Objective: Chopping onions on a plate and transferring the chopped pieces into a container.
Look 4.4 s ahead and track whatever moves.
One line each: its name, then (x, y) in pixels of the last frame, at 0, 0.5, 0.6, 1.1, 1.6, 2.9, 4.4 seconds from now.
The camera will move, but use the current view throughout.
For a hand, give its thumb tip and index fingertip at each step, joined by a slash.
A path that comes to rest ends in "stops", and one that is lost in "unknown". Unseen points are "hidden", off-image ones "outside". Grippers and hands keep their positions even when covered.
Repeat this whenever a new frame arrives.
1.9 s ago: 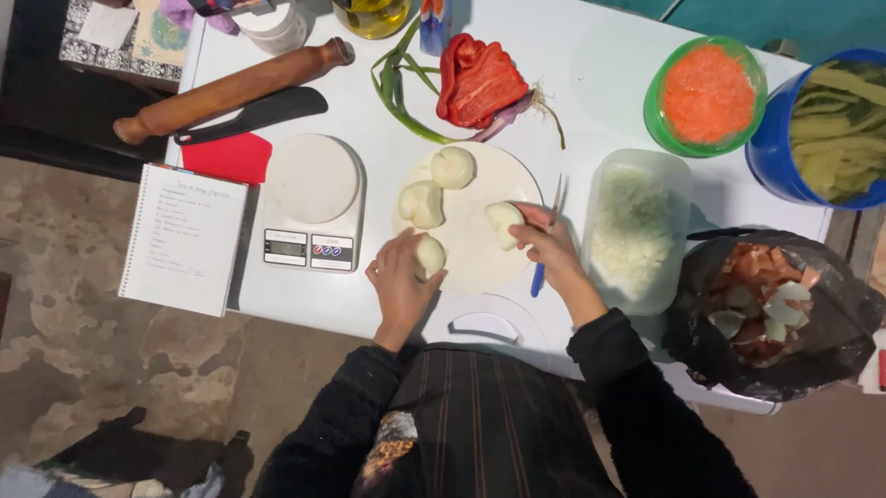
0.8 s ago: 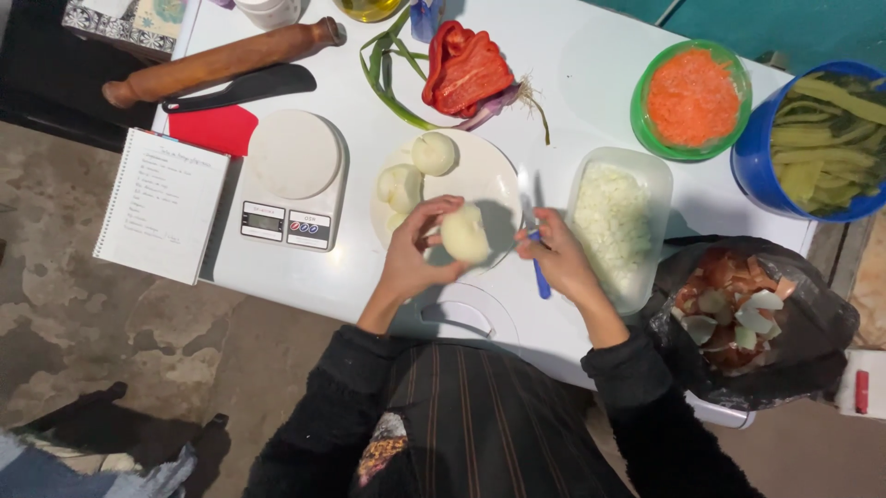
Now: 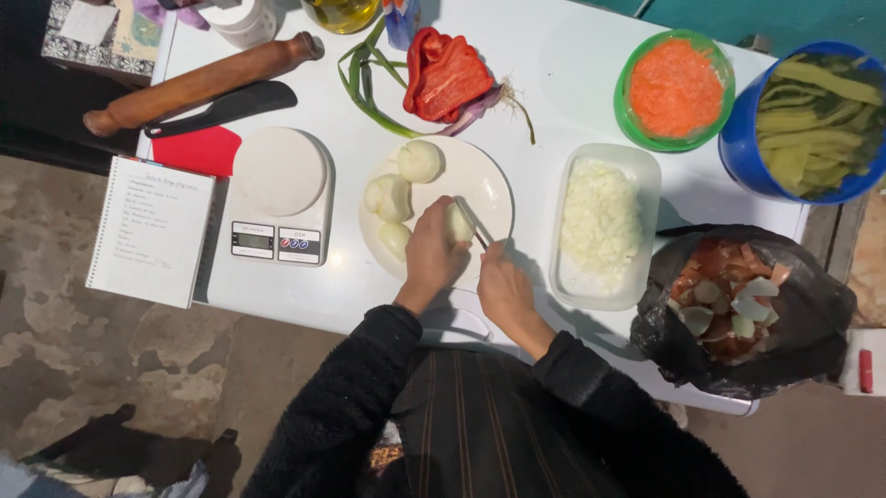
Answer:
blue-handled knife: (480, 235) (466, 226) (477, 239) (479, 241) (473, 238) (487, 264) (470, 251)
left hand: (467, 245)/(448, 200) (457, 245)/(465, 208) (459, 247)/(469, 212) (465, 245)/(436, 199) (469, 248)/(443, 214) stops
right hand: (482, 259)/(493, 258) (474, 258)/(489, 239) (483, 266)/(489, 248) (481, 265)/(498, 252) (475, 256)/(485, 251) (500, 294)/(510, 276) (474, 275)/(487, 263)

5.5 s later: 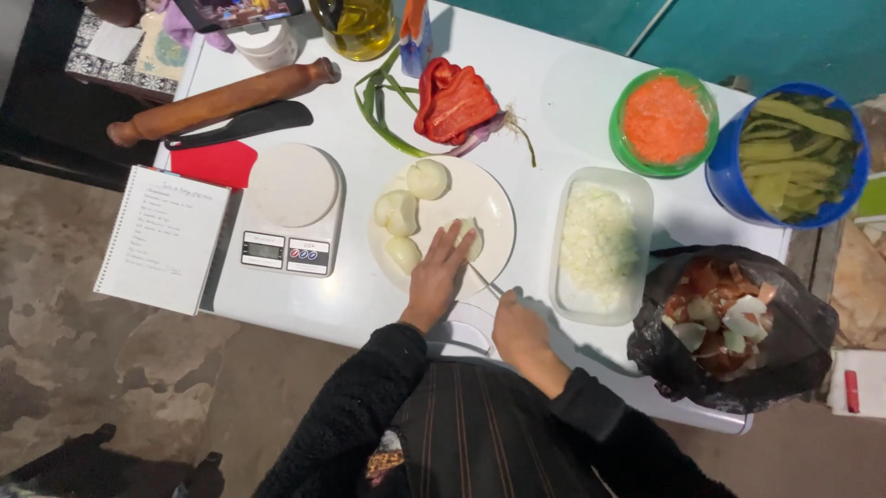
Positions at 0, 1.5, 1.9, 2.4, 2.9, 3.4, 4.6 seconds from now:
blue-handled knife: (494, 289) (495, 260) (490, 256) (509, 301) (509, 297) (493, 258) (486, 256)
left hand: (462, 261)/(474, 230) (462, 252)/(455, 216) (471, 260)/(488, 233) (468, 273)/(472, 255) (464, 264)/(469, 254) (470, 247)/(459, 219) (460, 252)/(451, 224)
right hand: (510, 317)/(517, 302) (505, 294)/(499, 260) (503, 286)/(496, 254) (529, 324)/(516, 301) (524, 318)/(515, 296) (502, 293)/(502, 261) (495, 286)/(487, 257)

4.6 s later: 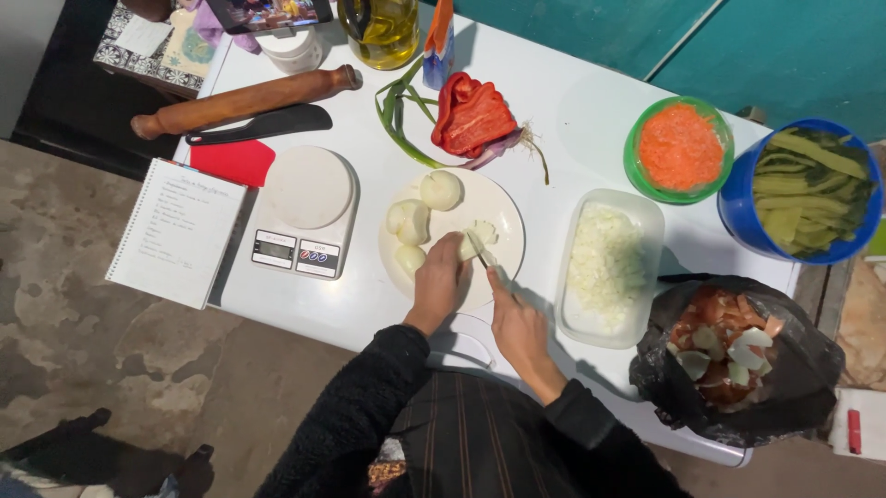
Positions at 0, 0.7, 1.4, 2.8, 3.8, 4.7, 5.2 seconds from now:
blue-handled knife: (491, 268) (497, 279) (474, 258) (490, 289) (480, 277) (466, 279) (489, 286)
right hand: (499, 298)/(492, 269) (503, 306)/(497, 280) (488, 292)/(478, 258) (490, 302)/(504, 305) (487, 294)/(496, 288) (472, 291)/(482, 298) (493, 302)/(505, 303)

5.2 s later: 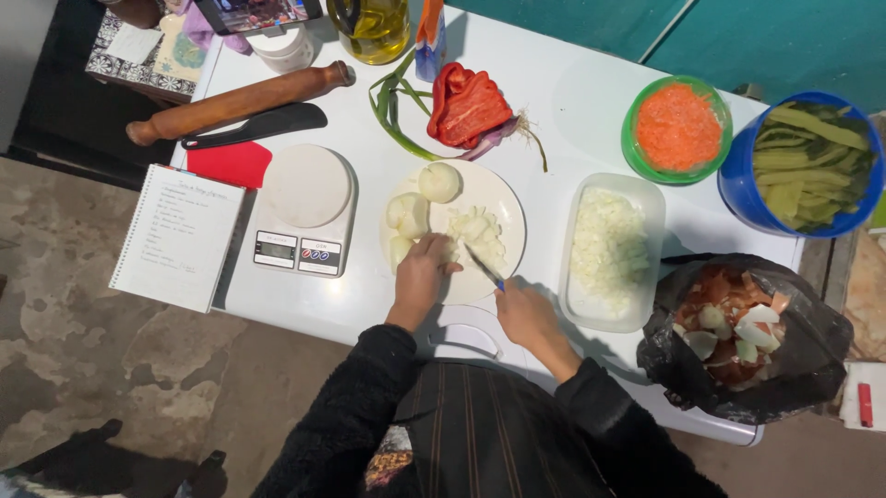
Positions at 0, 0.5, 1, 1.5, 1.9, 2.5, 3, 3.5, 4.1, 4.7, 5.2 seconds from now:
blue-handled knife: (493, 278) (473, 270) (471, 270) (467, 264) (487, 281) (485, 281) (490, 282) (493, 286) (492, 293) (497, 293) (492, 287)
left hand: (458, 266)/(448, 241) (455, 261)/(447, 253) (454, 260)/(440, 241) (455, 261)/(445, 251) (455, 271)/(439, 242) (451, 273)/(444, 251) (440, 270)/(447, 252) (449, 261)/(446, 240) (439, 266)/(448, 254) (456, 272)/(445, 252) (462, 277)/(452, 256)
right hand: (497, 294)/(509, 294) (475, 285)/(487, 284) (478, 289)/(493, 282) (472, 282)/(482, 282) (491, 299)/(505, 296) (488, 302)/(503, 297) (493, 303)/(507, 300) (497, 308)/(511, 307) (498, 312)/(512, 309) (501, 314)/(514, 311) (494, 308)/(506, 305)

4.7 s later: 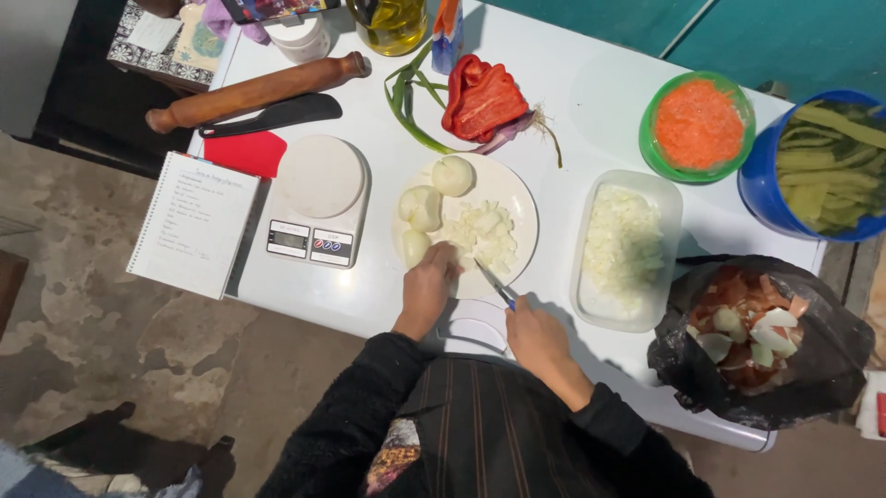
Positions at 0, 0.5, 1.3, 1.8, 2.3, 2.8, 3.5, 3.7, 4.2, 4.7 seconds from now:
blue-handled knife: (503, 290) (497, 284) (468, 260) (496, 286) (476, 278) (469, 272) (494, 292) (496, 289) (473, 279) (480, 285)
right hand: (506, 311)/(519, 309) (500, 305)/(512, 303) (484, 285)/(488, 278) (503, 310)/(517, 303) (483, 301)/(499, 284) (478, 293)/(490, 289) (513, 317)/(519, 303) (503, 311)/(521, 294) (479, 299)/(494, 287) (498, 311)/(505, 289)

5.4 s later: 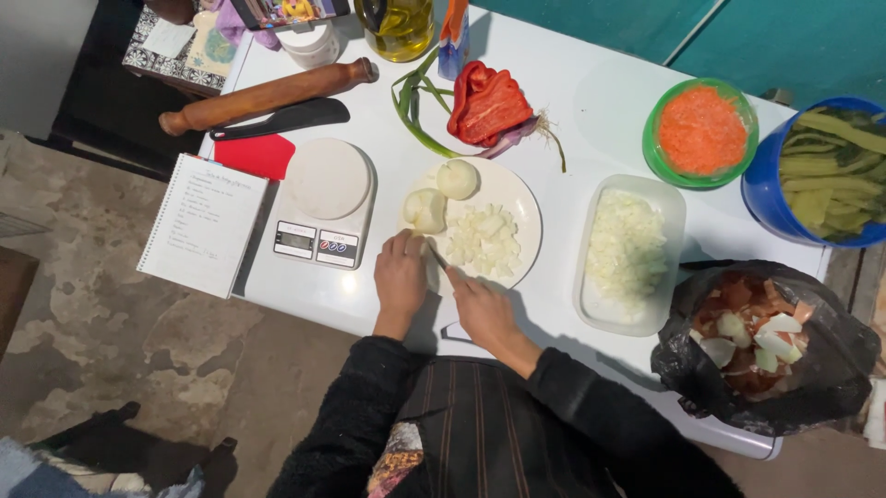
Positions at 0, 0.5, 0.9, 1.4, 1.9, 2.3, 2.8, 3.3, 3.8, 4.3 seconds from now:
blue-handled knife: (444, 266) (486, 239) (465, 227) (468, 295) (494, 291) (504, 287) (519, 269) (488, 257) (491, 272) (479, 257)
peeled onion half: (483, 239) (497, 227) stops
peeled onion half: (417, 249) (436, 253) (442, 252) (444, 252) (448, 250) (456, 252) (471, 251) (467, 244) stops
left hand: (424, 259)/(422, 237) (454, 266)/(440, 241) (434, 238)/(439, 214) (429, 262)/(450, 250) (445, 265)/(445, 252) (470, 268)/(455, 248) (477, 275)/(472, 232) (474, 262)/(462, 230) (468, 264)/(476, 234) (467, 261)/(450, 226)
right hand: (458, 293)/(452, 266) (494, 267)/(488, 241) (471, 255)/(465, 230) (490, 315)/(478, 290) (508, 303)/(492, 281) (517, 304)/(500, 285) (523, 286)/(525, 259) (503, 289)/(492, 256) (509, 305)/(498, 274) (496, 293)/(484, 258)

